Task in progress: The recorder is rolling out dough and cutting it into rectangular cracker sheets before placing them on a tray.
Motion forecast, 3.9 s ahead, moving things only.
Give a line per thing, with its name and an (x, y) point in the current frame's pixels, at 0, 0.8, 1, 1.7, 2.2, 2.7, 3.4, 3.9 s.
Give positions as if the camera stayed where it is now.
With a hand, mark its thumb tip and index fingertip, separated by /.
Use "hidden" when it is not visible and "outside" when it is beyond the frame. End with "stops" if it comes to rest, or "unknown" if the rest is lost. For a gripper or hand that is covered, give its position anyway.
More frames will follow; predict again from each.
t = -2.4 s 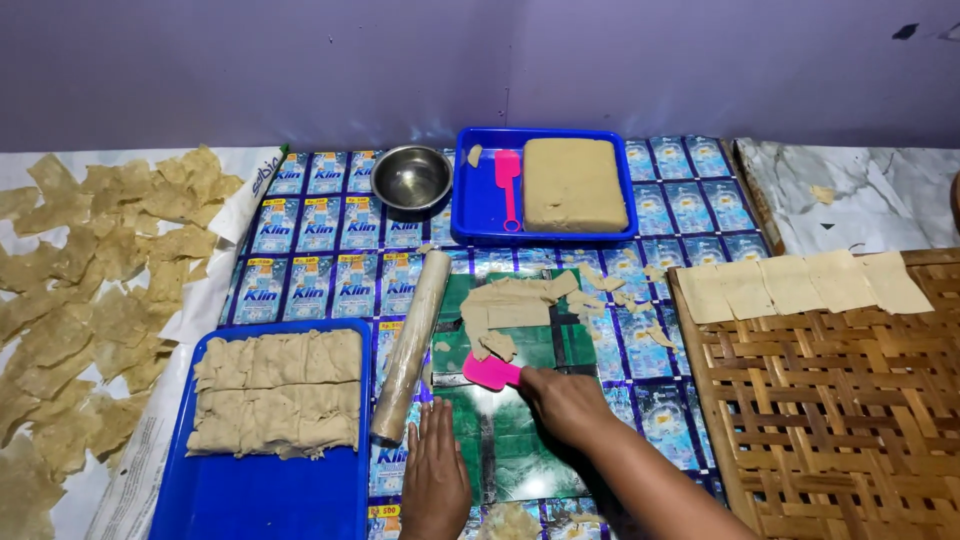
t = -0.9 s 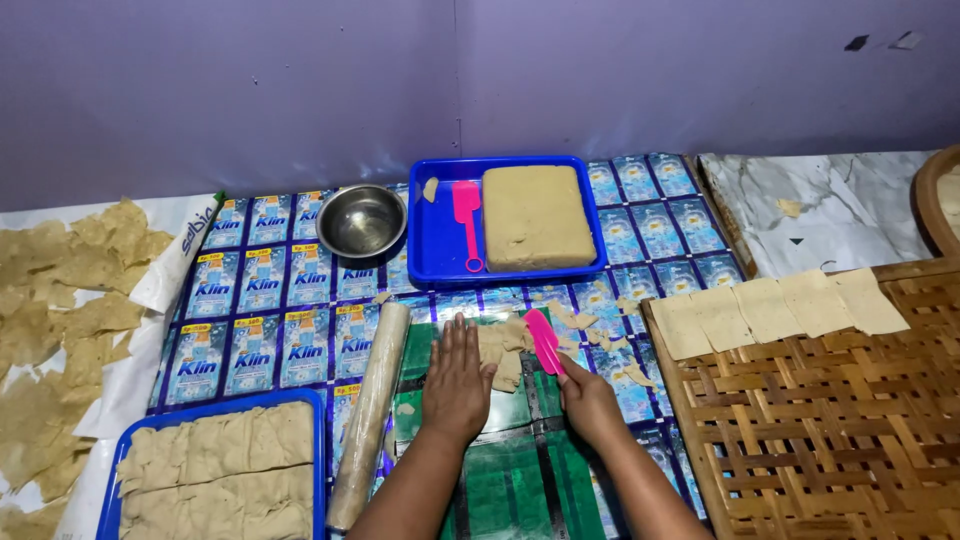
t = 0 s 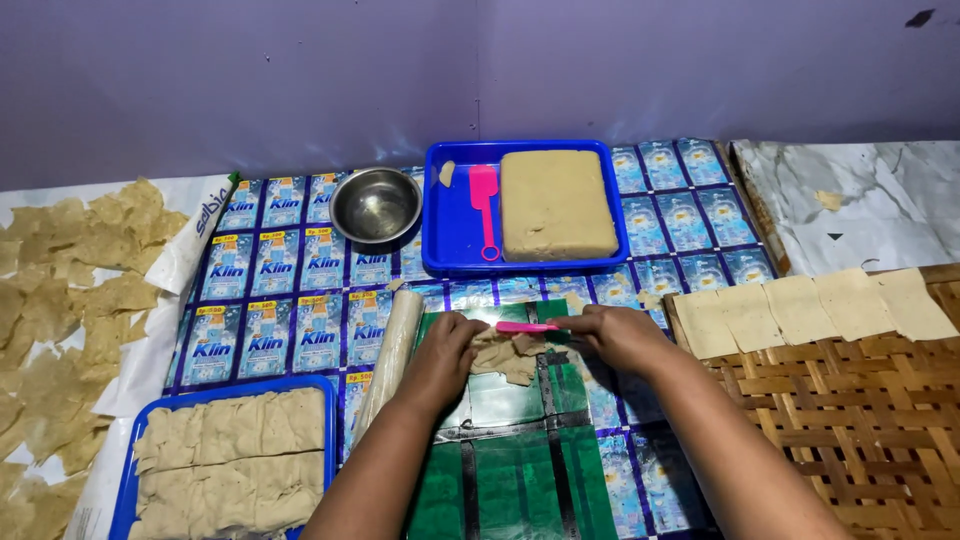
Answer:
wooden rolling pin: (389, 368) (394, 385) (442, 398) (497, 375) (496, 362) (498, 378) (494, 390) (495, 419)
pink plastic spatula: (546, 327) (605, 458) (592, 453) stops
working piece of dough: (507, 354) (496, 378) stops
left hand: (474, 354)/(488, 328) (400, 437)/(372, 389) (436, 434)/(434, 372) (451, 354)/(442, 361) (448, 335)/(443, 351) (447, 351)/(443, 361) (443, 345)/(431, 310) (443, 391)/(436, 352)
right hand: (586, 337)/(554, 324) (618, 467)/(609, 448) (616, 392)/(611, 372) (537, 337)/(550, 346) (535, 321)/(550, 338) (538, 339)/(552, 356) (526, 325)/(530, 284) (529, 370)/(528, 331)

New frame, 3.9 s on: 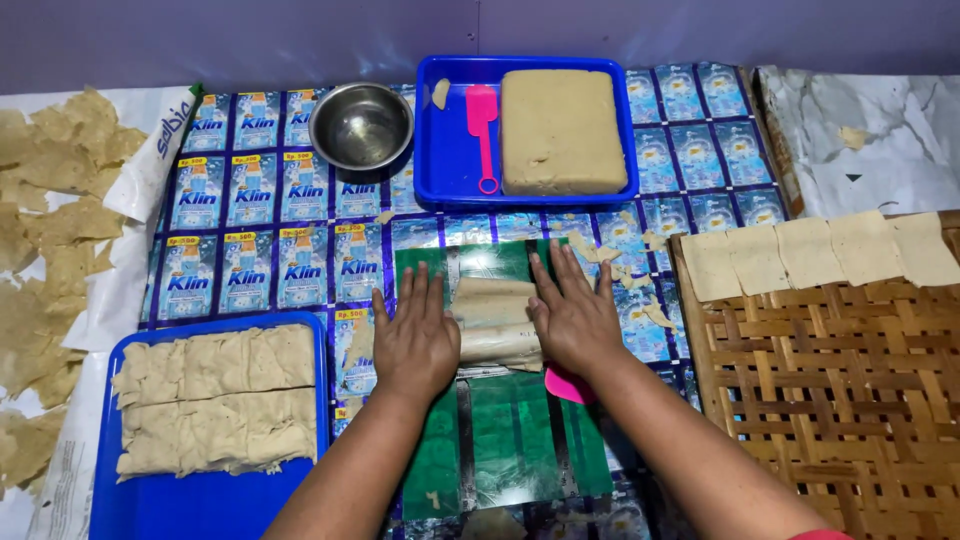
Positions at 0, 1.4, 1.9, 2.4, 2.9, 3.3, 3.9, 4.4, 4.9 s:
wooden rolling pin: (497, 343) (488, 375) (478, 331) (480, 303) (486, 353) (485, 343) (482, 294) (486, 333) (471, 355)
left hand: (445, 315)/(438, 278) (465, 386)/(446, 363) (421, 293)/(420, 257) (427, 244)/(413, 210) (446, 343)/(430, 310) (442, 330)/(425, 299) (434, 246)/(417, 213) (445, 329)/(427, 291) (442, 393)/(410, 364)
right hand: (533, 297)/(533, 258) (524, 365)/(544, 359) (521, 282)/(531, 269) (519, 239)/(527, 212) (523, 335)/(536, 295) (519, 325)/(538, 284) (516, 241)/(515, 198) (521, 328)/(537, 284) (592, 446)/(592, 412)

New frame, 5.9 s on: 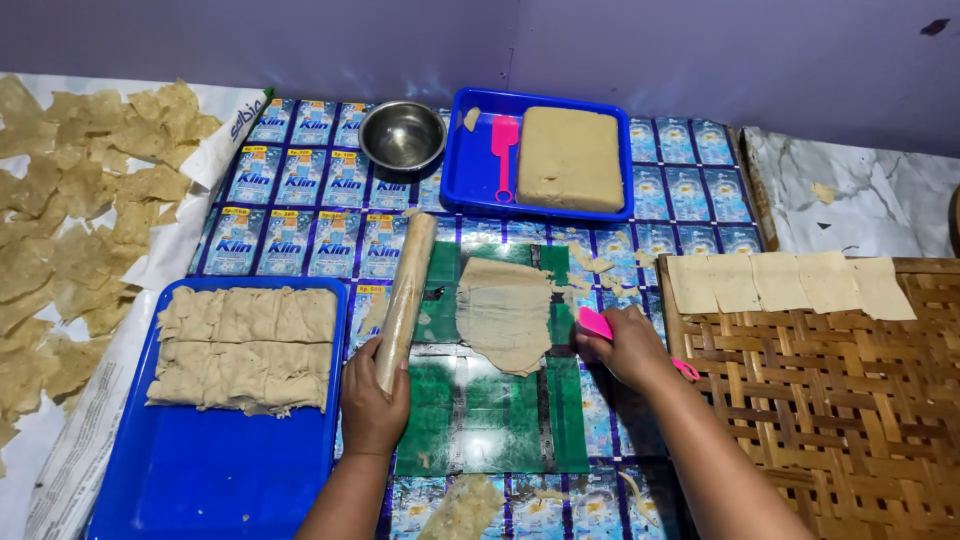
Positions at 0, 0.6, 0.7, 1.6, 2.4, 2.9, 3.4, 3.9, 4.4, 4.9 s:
pink plastic spatula: (627, 343) (619, 330) (618, 330) (563, 337) (573, 407) (481, 412) (471, 404) (548, 407) (544, 400) (546, 351)
curled dough scrap: hidden hidden hidden hidden (516, 361) (490, 364) (430, 393) stops
right hand: (581, 339)/(603, 325) (580, 332)/(576, 332) (575, 334)/(571, 333) (512, 342)/(515, 341) (567, 369)/(575, 367) (472, 412)/(485, 405) (459, 400)/(469, 393) (543, 374)/(556, 370) (542, 360)/(557, 349) (537, 307)/(554, 301)

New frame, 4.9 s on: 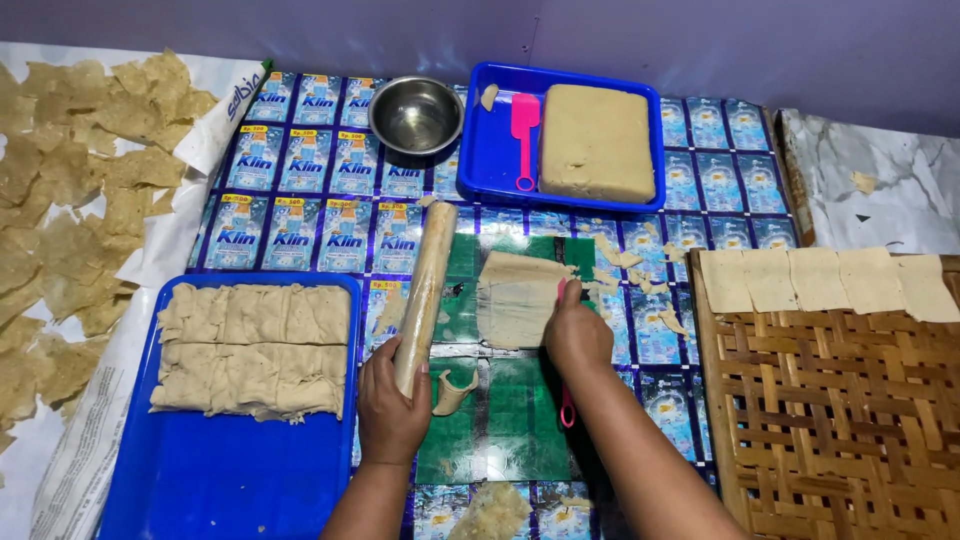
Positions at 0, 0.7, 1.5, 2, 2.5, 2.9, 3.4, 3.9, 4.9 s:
pink plastic spatula: (566, 348) (641, 303) (603, 291) (522, 308) (496, 423) (489, 409) (492, 362) (522, 434) (602, 308)
right hand: (558, 303)/(575, 297) (596, 305)/(595, 292) (551, 301)/(546, 290) (514, 304)/(520, 303) (496, 378)/(512, 363) (492, 356)/(507, 350) (487, 310)/(500, 303) (541, 478)/(525, 427) (611, 314)/(607, 319)

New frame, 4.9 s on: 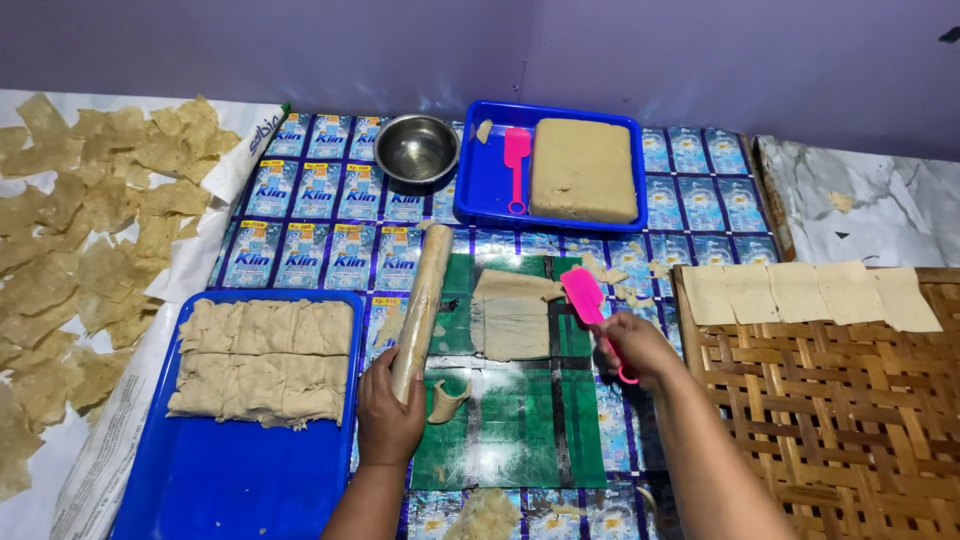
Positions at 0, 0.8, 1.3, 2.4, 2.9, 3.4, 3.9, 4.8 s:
pink plastic spatula: (595, 321) (568, 370) (523, 369) (595, 369) stops
cut rectangular dough sheet: (516, 328) (516, 328) (504, 335) (667, 392) (887, 436) (955, 296) (953, 303) (945, 320)
left hand: (417, 378)/(395, 351) (414, 381)/(401, 353) (461, 322)/(506, 333) (653, 366)/(659, 358) (833, 445)/(833, 404) (801, 469)/(794, 414) (810, 471)/(808, 414) (543, 402)/(547, 368)
right hand: (605, 328)/(601, 332) (567, 382)/(565, 390) (534, 410)/(534, 398) (764, 401)/(698, 391) outside/(936, 439) outside outside (619, 436)/(624, 422)

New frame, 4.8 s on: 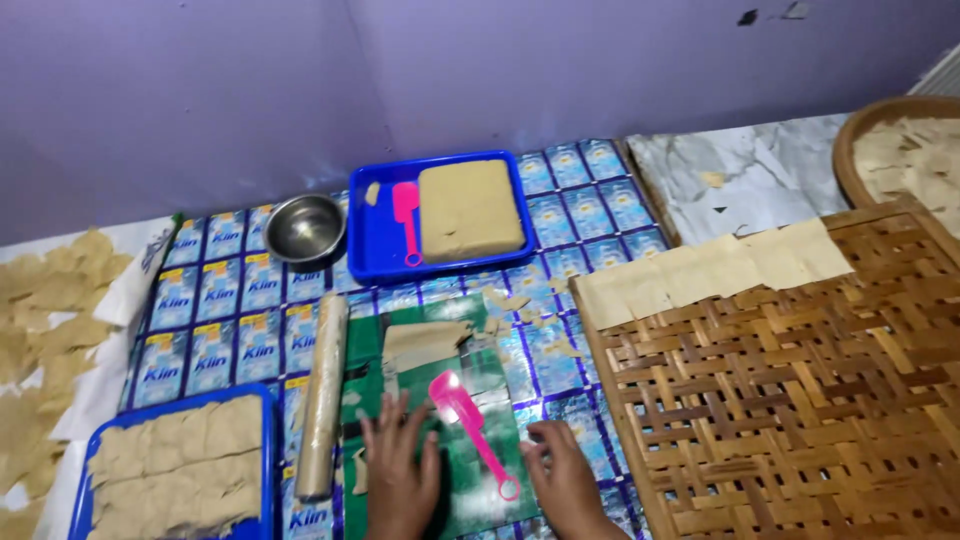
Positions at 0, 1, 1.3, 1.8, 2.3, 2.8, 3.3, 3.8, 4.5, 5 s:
wooden rolling pin: (322, 396) (322, 396) (322, 396) (316, 388) (411, 368) (419, 358) (411, 353) (412, 365) (413, 376) (415, 378)
pink plastic spatula: (471, 424) (450, 310) (445, 343) (538, 410) (510, 402) (510, 402) (510, 402) hidden hidden hidden
working piece of dough: (425, 343) (426, 339) (422, 342) (401, 350) stops
left hand: (432, 441)/(428, 407) (396, 335)/(407, 321) (384, 362)/(394, 358) (322, 431)/(288, 403) (387, 400)/(391, 355) (359, 330)/(354, 352) (347, 323)/(346, 350) (351, 337)/(348, 357) (351, 344)/(348, 314) (359, 352)/(354, 327)
right hand: (524, 450)/(528, 434) (479, 315)/(473, 315) (485, 350)/(468, 347) (557, 430)/(563, 399) (437, 326)/(459, 325) (455, 314)/(470, 322) (445, 308)/(458, 318) (446, 321)/(462, 333) (435, 322)/(437, 286) (440, 336)/(442, 297)

